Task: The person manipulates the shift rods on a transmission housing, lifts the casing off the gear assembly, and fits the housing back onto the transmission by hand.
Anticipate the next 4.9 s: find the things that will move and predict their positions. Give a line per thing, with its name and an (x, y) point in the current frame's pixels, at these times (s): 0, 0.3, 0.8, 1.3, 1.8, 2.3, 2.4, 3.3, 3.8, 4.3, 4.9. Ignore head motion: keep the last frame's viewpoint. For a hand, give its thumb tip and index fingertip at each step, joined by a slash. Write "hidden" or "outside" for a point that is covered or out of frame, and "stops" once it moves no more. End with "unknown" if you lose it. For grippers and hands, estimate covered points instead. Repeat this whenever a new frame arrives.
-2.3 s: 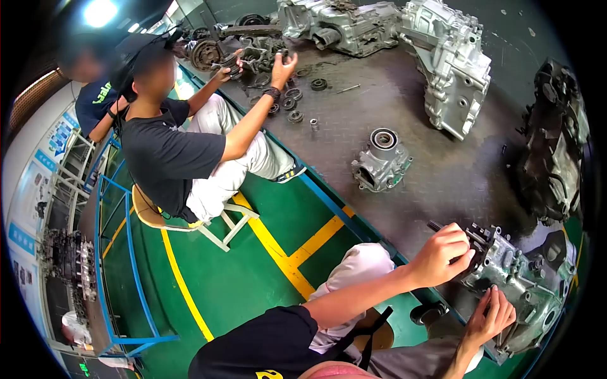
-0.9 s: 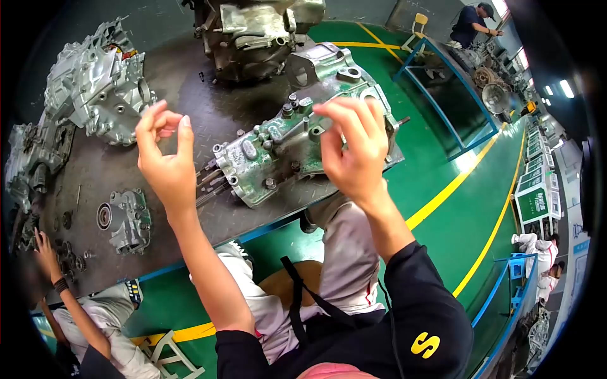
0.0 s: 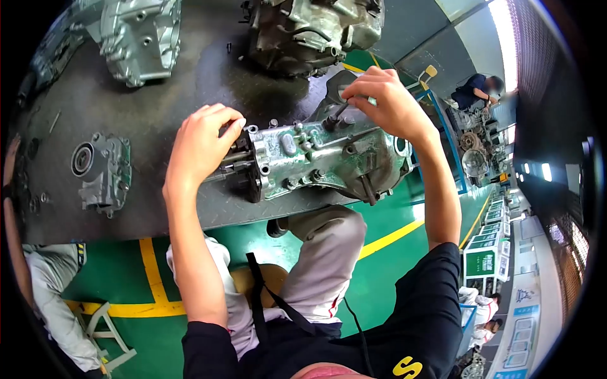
left hand: (240, 124)/(235, 120) (223, 118)/(220, 116) (186, 98)/(193, 103) (179, 102)/(183, 114) (181, 135)/(186, 141) (194, 151)/(185, 166) (197, 152)/(188, 167) (200, 152)/(196, 158) (197, 131)/(191, 139) (197, 127)/(198, 135) (206, 129)/(214, 138)
right hand: (351, 106)/(347, 100) (349, 105)/(344, 101) (421, 139)/(421, 129) (383, 208)/(387, 204) (376, 201)/(402, 187) (411, 186)/(416, 168) (411, 183)/(415, 167) (410, 181)/(396, 163) (407, 190)/(394, 170) (415, 178)/(402, 170) (415, 161)/(401, 157)

